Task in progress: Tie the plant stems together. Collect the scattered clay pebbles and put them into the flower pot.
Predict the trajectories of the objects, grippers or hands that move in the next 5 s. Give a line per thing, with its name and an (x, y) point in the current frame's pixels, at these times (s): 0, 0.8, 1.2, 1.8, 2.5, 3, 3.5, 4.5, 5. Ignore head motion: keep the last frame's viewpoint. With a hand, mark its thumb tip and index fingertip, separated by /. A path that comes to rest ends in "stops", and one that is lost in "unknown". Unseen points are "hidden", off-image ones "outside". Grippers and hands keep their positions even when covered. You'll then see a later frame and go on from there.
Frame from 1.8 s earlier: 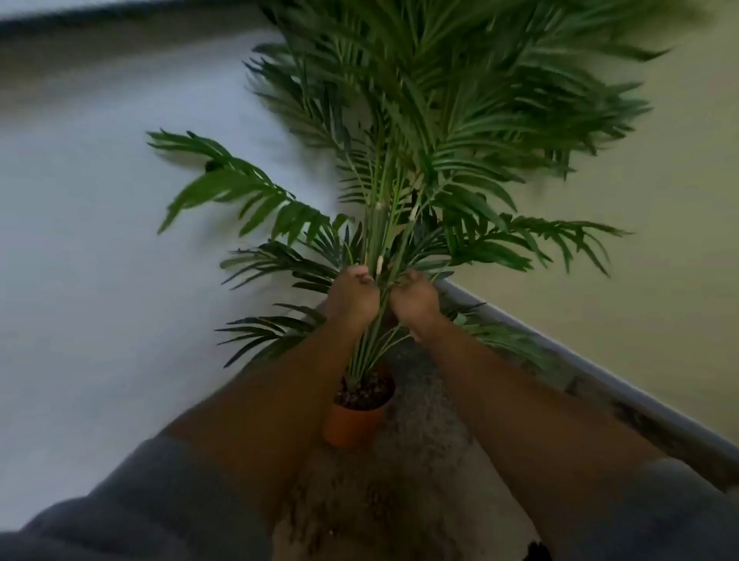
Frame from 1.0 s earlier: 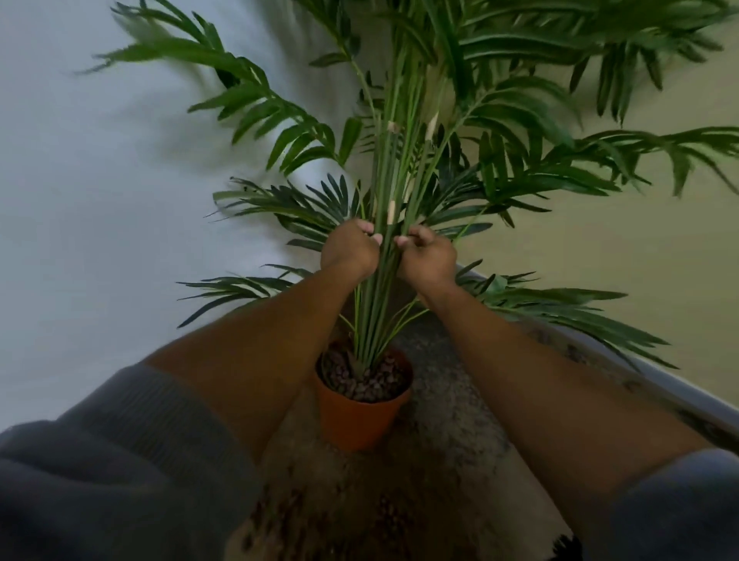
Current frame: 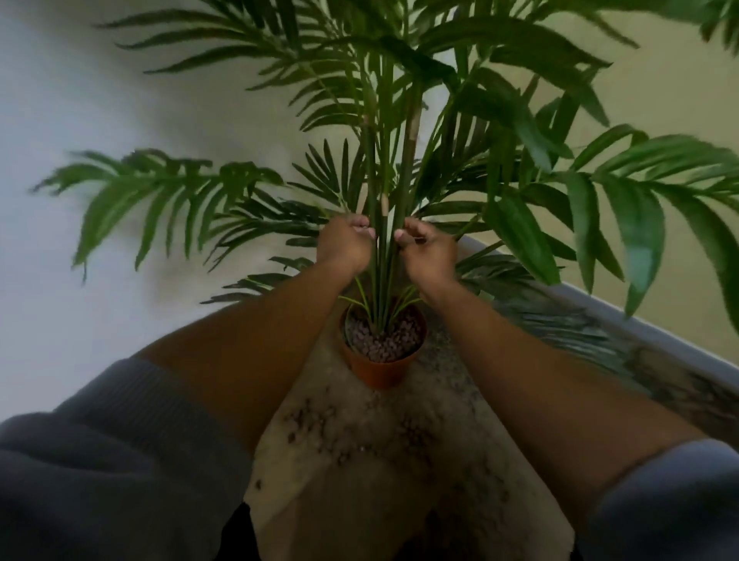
palm plant in orange pot: (385, 214) (371, 286) stops
handful of clay pebbles: hidden hidden hidden (314, 412) (321, 423) (336, 417) (354, 413) (354, 338) hidden
right hand: (399, 231)/(400, 220) (339, 334)/(341, 341) (338, 411)/(338, 411) (314, 420)/(321, 386) (323, 420)/(327, 425) (339, 419)/(336, 423) (345, 405)/(341, 403) (376, 344)/(374, 338) (356, 361)/(350, 356)

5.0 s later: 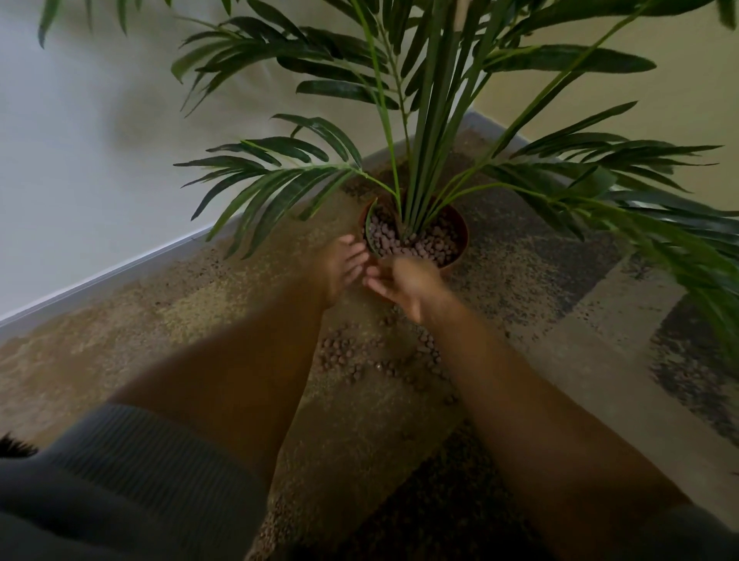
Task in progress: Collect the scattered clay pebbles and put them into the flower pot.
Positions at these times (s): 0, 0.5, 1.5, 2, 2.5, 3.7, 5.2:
handful of clay pebbles: hidden (351, 353) (358, 349) (366, 343) (384, 325) hidden hidden
left hand: (346, 245)/(359, 241) (345, 323)/(350, 309) (349, 355)/(351, 344) (342, 357)/(349, 348) (354, 304)/(361, 304) (331, 282)/(339, 285) (327, 355)/(331, 350)
right hand: (382, 267)/(374, 260) (373, 346)/(378, 310) (361, 357)/(358, 346) (367, 339)/(365, 334) (388, 307)/(374, 308) (358, 302)/(352, 292) (347, 351)/(344, 350)

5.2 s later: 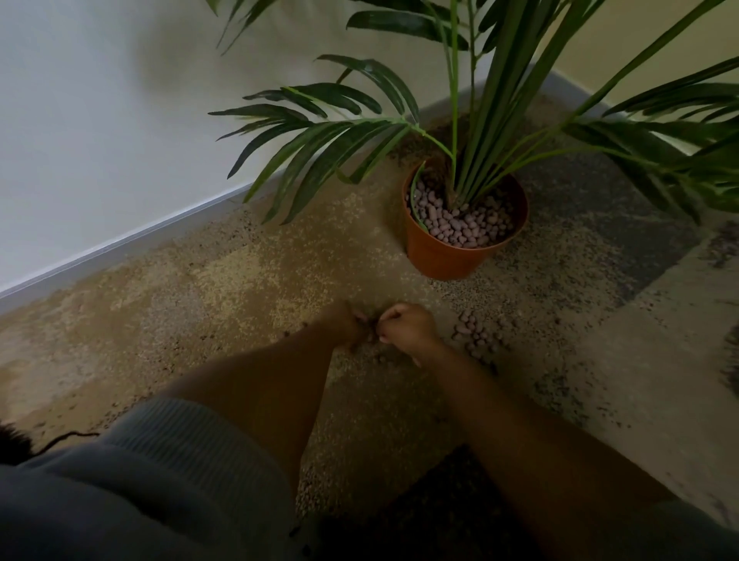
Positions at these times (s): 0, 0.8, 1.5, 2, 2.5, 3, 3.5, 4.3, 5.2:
handful of clay pebbles: (373, 330) (414, 292) (458, 224) hidden hidden hidden hidden hidden hidden
handful of clay pebbles: hidden hidden hidden hidden hidden (289, 347) (299, 346) (351, 344) (391, 318)
left hand: (361, 330)/(365, 324) (373, 269)/(383, 271) (420, 190)/(429, 206) (333, 252)/(343, 251) (288, 338)/(281, 312) (293, 369)/(284, 332) (299, 363)/(294, 350) (322, 353)/(313, 351) (366, 294)/(370, 298)
right hand: (383, 327)/(379, 326) (407, 278)/(404, 271) (486, 231)/(472, 212) (373, 272)/(361, 264) (326, 329)/(323, 317) (294, 349)/(291, 332) (331, 318)/(329, 306) (371, 338)/(368, 336) (400, 307)/(401, 306)

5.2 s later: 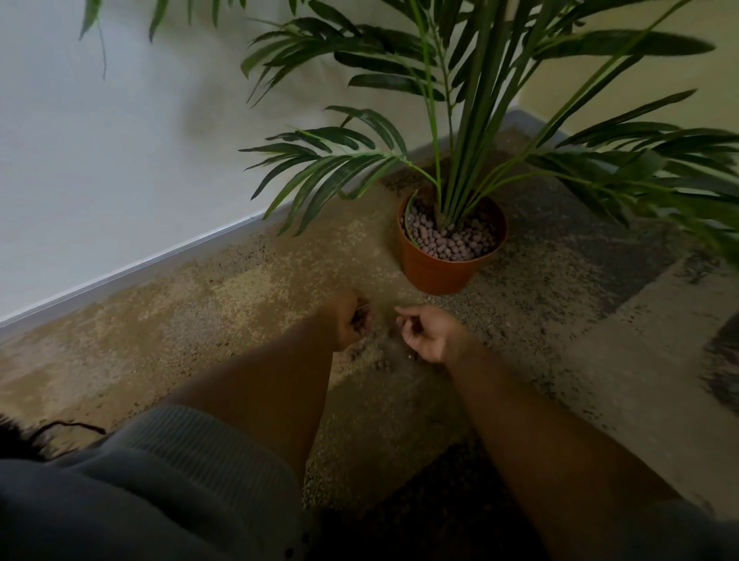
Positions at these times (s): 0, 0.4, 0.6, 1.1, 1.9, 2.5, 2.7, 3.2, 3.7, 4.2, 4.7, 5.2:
handful of clay pebbles: (387, 323) (436, 234) (450, 223) hidden hidden hidden hidden hidden hidden hidden hidden hidden
handful of clay pebbles: hidden hidden hidden (385, 362) (382, 338) (374, 343) (375, 348) (381, 343) (386, 311) (443, 233) hidden hidden
left hand: (365, 302)/(369, 304) (410, 219)/(422, 222) (430, 206)/(442, 218) (380, 246)/(382, 241) (375, 320)/(370, 310) (366, 337)/(362, 341) (368, 356)/(362, 352) (365, 349)/(353, 351) (373, 300)/(381, 301) (408, 208)/(430, 219) (384, 248)/(401, 248) (380, 347)/(383, 327)
right hand: (395, 313)/(396, 312) (462, 213)/(451, 212) (484, 219)/(472, 215) (426, 244)/(424, 238) (370, 354)/(375, 331) (374, 372)/(373, 360) (376, 365)/(373, 354) (392, 347)/(389, 345) (415, 294)/(396, 294) (477, 228)/(453, 218) (425, 265)/(414, 260) (382, 365)/(384, 356)

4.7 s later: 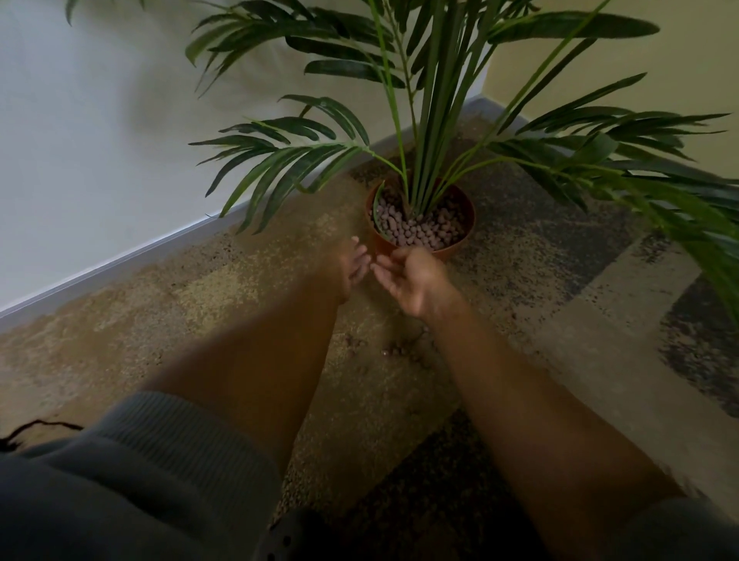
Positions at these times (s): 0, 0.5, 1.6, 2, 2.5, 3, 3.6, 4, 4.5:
handful of clay pebbles: (356, 345) (358, 346) (353, 351) (358, 341) (372, 264) (415, 223) hidden hidden hidden
left hand: (352, 242)/(369, 241) (354, 342)/(357, 323) (352, 356)/(343, 355) (349, 345)/(349, 345) (351, 247)/(362, 242) (380, 198)/(394, 211) (382, 291)/(390, 292) (391, 353)/(393, 355) (397, 363)/(393, 357)
right hand: (395, 257)/(384, 253) (357, 361)/(360, 351) (356, 353)/(351, 348) (364, 332)/(361, 326) (401, 245)/(381, 245) (452, 217)/(429, 209) (402, 303)/(396, 302) (392, 343)/(395, 335) (401, 362)/(391, 338)

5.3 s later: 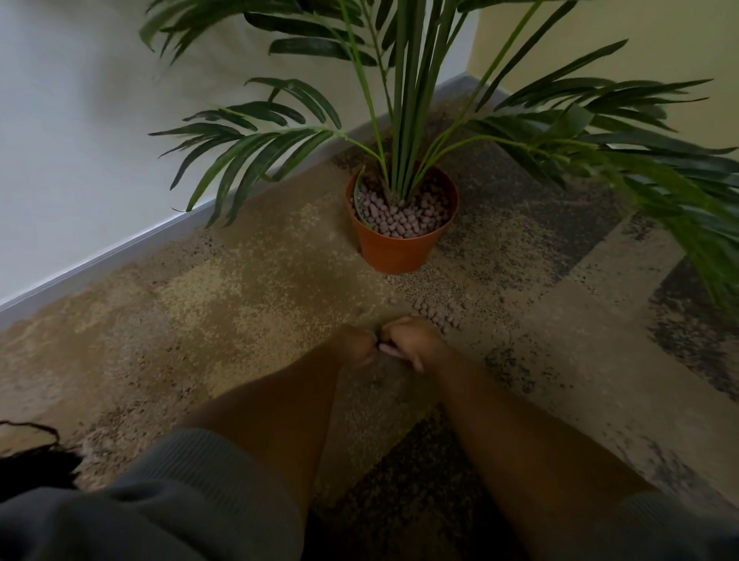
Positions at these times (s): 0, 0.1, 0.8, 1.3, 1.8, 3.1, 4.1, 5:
handful of clay pebbles: (380, 339) (380, 333) (404, 208) hidden hidden hidden hidden hidden
handful of clay pebbles: hidden hidden hidden hidden (410, 364) (392, 358) (410, 311) (402, 214)
left hand: (372, 337)/(374, 342) (374, 329)/(383, 334) (366, 195)/(390, 199) (351, 239)/(365, 232) (366, 305)/(363, 297) (383, 394)/(387, 366) (373, 329)/(373, 325) (370, 218)/(388, 215)
right hand: (386, 336)/(379, 326) (385, 329)/(378, 316) (430, 207)/(412, 197) (405, 251)/(388, 251) (378, 315)/(384, 302) (405, 390)/(393, 337) (410, 291)/(408, 295) (436, 222)/(422, 217)

